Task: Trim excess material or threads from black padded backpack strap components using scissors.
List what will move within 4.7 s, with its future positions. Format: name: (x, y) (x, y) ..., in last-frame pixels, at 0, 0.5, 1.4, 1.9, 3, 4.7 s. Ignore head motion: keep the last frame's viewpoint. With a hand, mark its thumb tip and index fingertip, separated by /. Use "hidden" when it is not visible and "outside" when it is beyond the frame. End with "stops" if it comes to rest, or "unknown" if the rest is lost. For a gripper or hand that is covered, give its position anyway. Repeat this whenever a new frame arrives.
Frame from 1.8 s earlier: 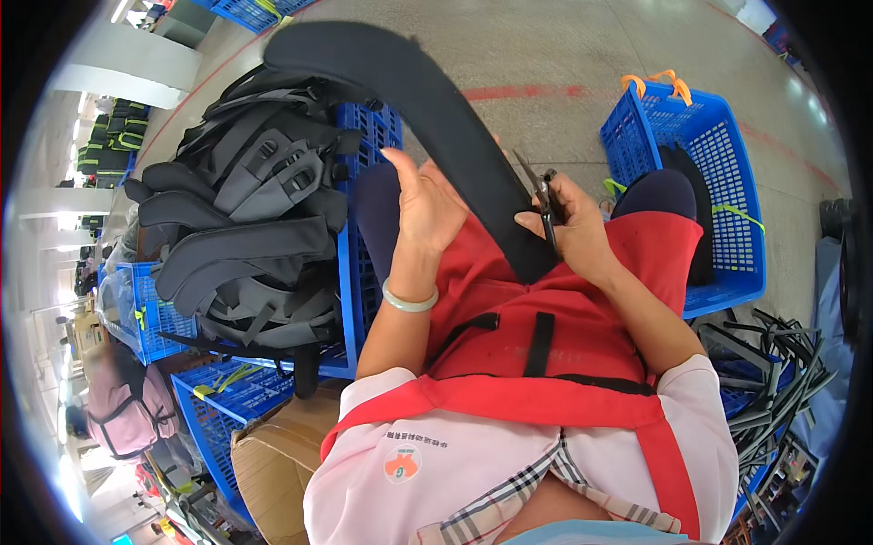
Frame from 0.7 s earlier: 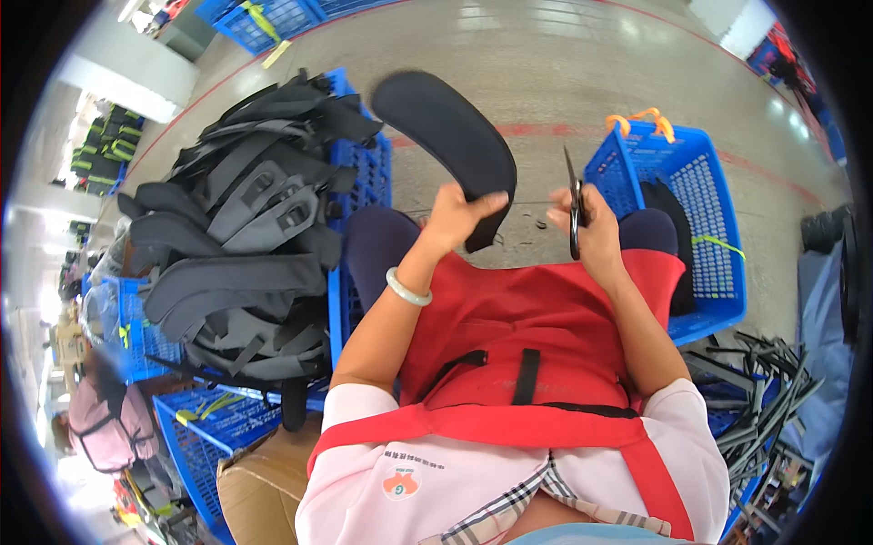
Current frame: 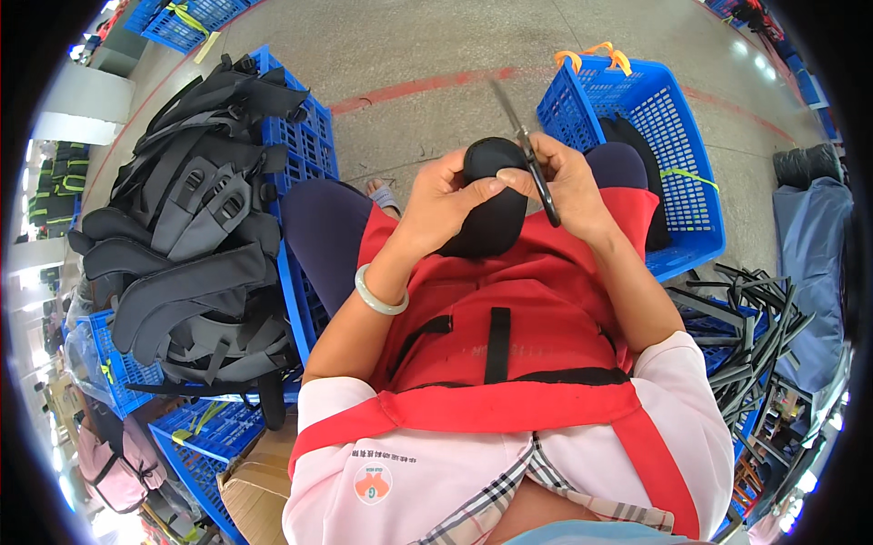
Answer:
black-handled metal scissors: (529, 153) (629, 151) (613, 176) (560, 165) (526, 220) (508, 220)
black curved padded strap: (491, 198) (454, 147) (434, 155) (405, 141) (382, 138) (398, 143)
left hand: (499, 183)/(502, 160) (395, 145)/(408, 137) (437, 150)/(431, 135) (483, 164)/(475, 142) (469, 204)/(458, 179) (454, 187)/(445, 173)
right hand: (500, 177)/(511, 166) (576, 150)/(594, 158) (568, 180)/(576, 172) (510, 184)/(518, 172) (520, 273)/(541, 234) (501, 277)/(519, 230)

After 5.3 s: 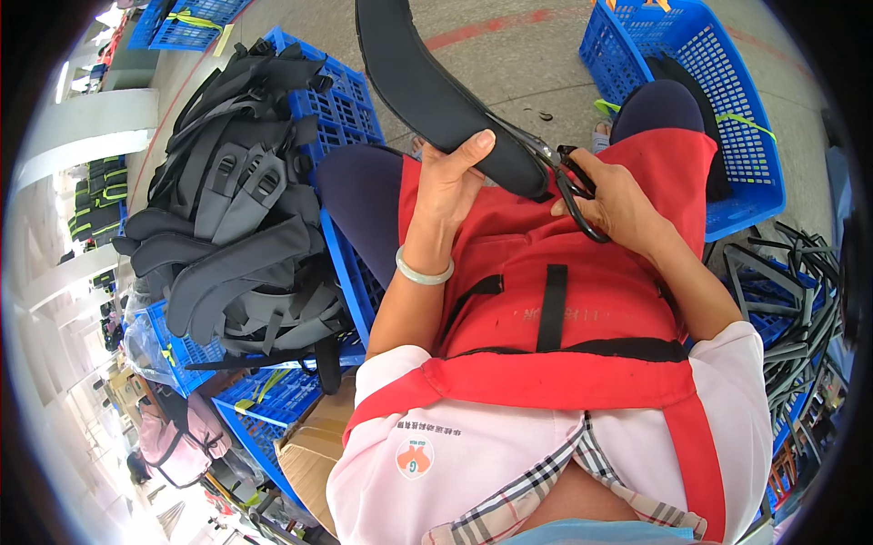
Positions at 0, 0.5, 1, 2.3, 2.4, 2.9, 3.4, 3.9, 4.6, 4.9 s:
black-handled metal scissors: (554, 161) (550, 159) (548, 154) (546, 155) (550, 157) (551, 158) (542, 150) (545, 155) (540, 148) (543, 148)
black curved padded strap: (426, 95) (431, 94) (431, 96) (426, 98) (432, 99) (441, 103) (429, 96) (443, 105) (445, 106) (438, 99)
left hand: (486, 137)/(480, 120) (477, 134)/(474, 115) (479, 131)/(472, 118) (476, 132)/(471, 113) (477, 136)/(471, 115) (462, 127)/(464, 106) (476, 129)/(469, 114) (477, 133)/(469, 116) (463, 125)/(463, 102) (479, 133)/(473, 112)
right hand: (551, 214)/(572, 178) (557, 194)/(569, 158) (558, 209)/(572, 158) (558, 200)/(565, 154) (562, 199)/(571, 155) (562, 191)/(575, 163) (551, 193)/(560, 145) (564, 206)/(562, 145) (555, 188)/(560, 153) (551, 181)/(560, 139)

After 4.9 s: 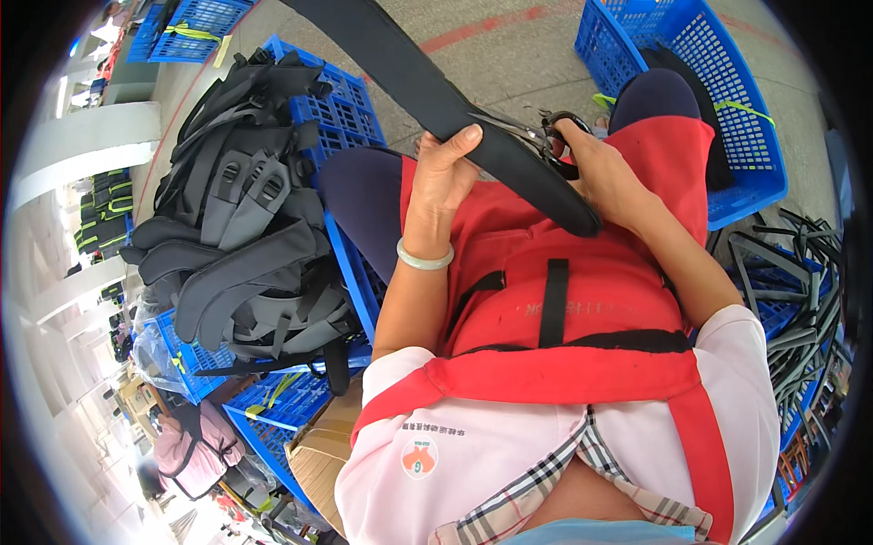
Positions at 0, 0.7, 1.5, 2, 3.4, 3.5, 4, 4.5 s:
black-handled metal scissors: (540, 142) (543, 144) (545, 139) (548, 125) (683, 145) (683, 130) (669, 38) (628, 26)
black curved padded strap: (434, 98) (438, 103) (467, 127) (462, 123) hidden hidden hidden hidden
left hand: (476, 129)/(469, 109) (474, 127)/(467, 107) (466, 119)/(464, 104) (464, 118)/(464, 106) (520, 133)/(525, 128) (502, 126)/(507, 120) (294, 136)/(297, 127) (234, 281)/(214, 303)
right hand: (549, 175)/(556, 132) (552, 174)/(559, 137) (554, 172)/(562, 140) (551, 159)/(563, 138) (676, 151)/(685, 155) (669, 135)/(677, 137) (656, 44)/(660, 44) (628, 42)/(632, 30)

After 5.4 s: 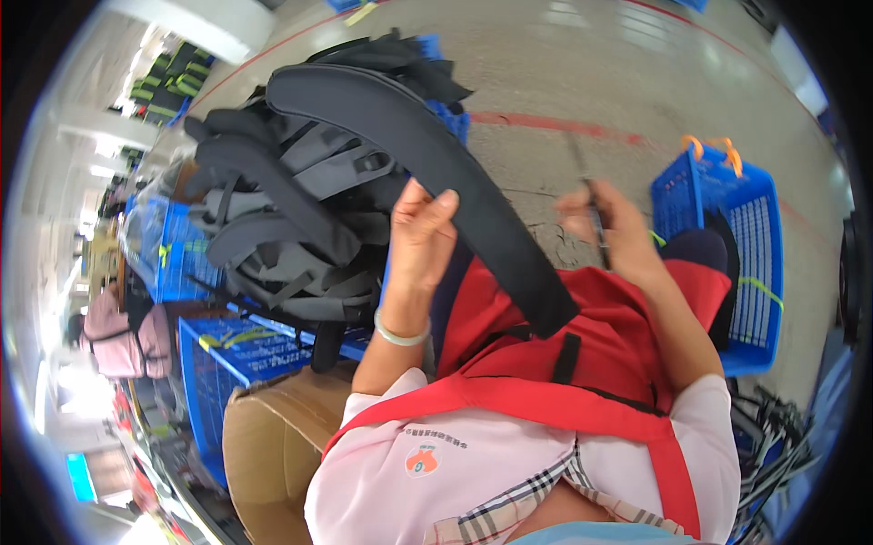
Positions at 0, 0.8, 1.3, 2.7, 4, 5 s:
black-handled metal scissors: (595, 211) (599, 216) (596, 237) (577, 242) (579, 231) (581, 230)
black curved padded strap: (436, 157) (511, 176) (503, 171) (508, 179) (514, 180) (515, 172)
left hand: (452, 196)/(448, 162) (534, 223)/(537, 201) (541, 227)/(545, 203) (533, 199)/(529, 184) (540, 209)/(535, 194) (536, 194)/(526, 173)
right hand: (566, 224)/(574, 205) (572, 242)/(578, 234) (576, 266)/(590, 253) (563, 282)/(585, 242) stops

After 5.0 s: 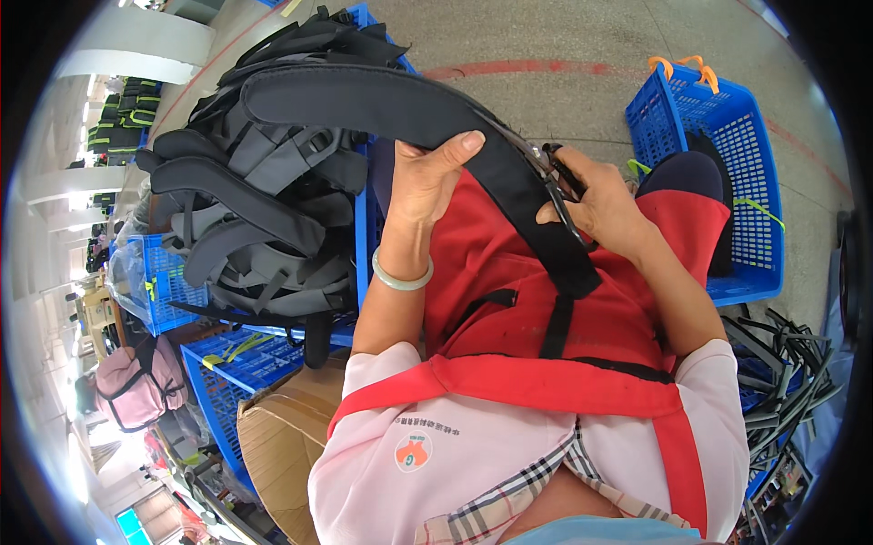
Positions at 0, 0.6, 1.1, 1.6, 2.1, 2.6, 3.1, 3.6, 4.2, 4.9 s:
black-handled metal scissors: (544, 168) (562, 151) (567, 151) (558, 138) (564, 139) (557, 127) (556, 124) (610, 61) (652, 121) (638, 162)
black curved padded strap: (450, 120) (458, 110) (470, 114) (469, 116) (474, 111) (489, 124) (490, 120) (551, 39) (595, 145) (576, 185)
left hand: (480, 138)/(462, 118) (483, 124)/(462, 100) (505, 143)/(490, 118) (493, 130)/(474, 104) (480, 115)/(466, 93) (488, 121)/(472, 91) (467, 107)/(457, 84) (538, 34)/(516, 2) (596, 113)/(596, 96) (592, 160)/(598, 142)
right hand: (535, 221)/(555, 173) (548, 204)/(565, 155) (557, 200)/(579, 163) (553, 192)/(575, 145) (552, 186)/(578, 145) (549, 180)/(566, 122) (549, 175)/(568, 127) (570, 72)/(599, 66) (611, 133)/(628, 129) (627, 216)/(632, 176)

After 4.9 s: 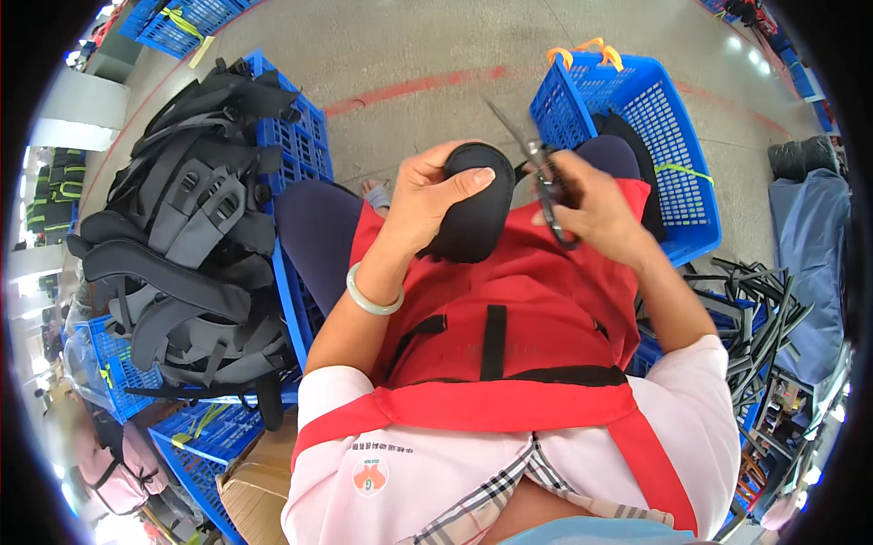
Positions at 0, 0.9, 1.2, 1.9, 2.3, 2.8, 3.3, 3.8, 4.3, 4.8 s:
black-handled metal scissors: (539, 163) (537, 210) (518, 207) (534, 209) (570, 220) (602, 240) (627, 246) (633, 245) (627, 237) (615, 235)
black curved padded strap: (475, 204) (473, 208) (463, 206) (463, 210) (492, 224) (523, 246) (542, 262) (552, 270) (560, 271) (564, 272)
left hand: (487, 176)/(491, 156) (472, 174)/(475, 151) (449, 167)/(454, 145) (453, 168)/(457, 146) (501, 192)/(506, 173) (544, 233)/(548, 214) (564, 259)/(570, 241) (576, 271)/(579, 259) (584, 282)/(582, 273) (582, 281)/(582, 266)
right hand: (536, 220)/(536, 179) (527, 273)/(545, 213) (504, 271)/(521, 216) (523, 270)/(541, 233) (561, 282)/(572, 237) (600, 291)/(615, 251) (634, 295)/(650, 255) (652, 292)/(661, 244) (668, 260)/(660, 216) (651, 243)/(649, 207)

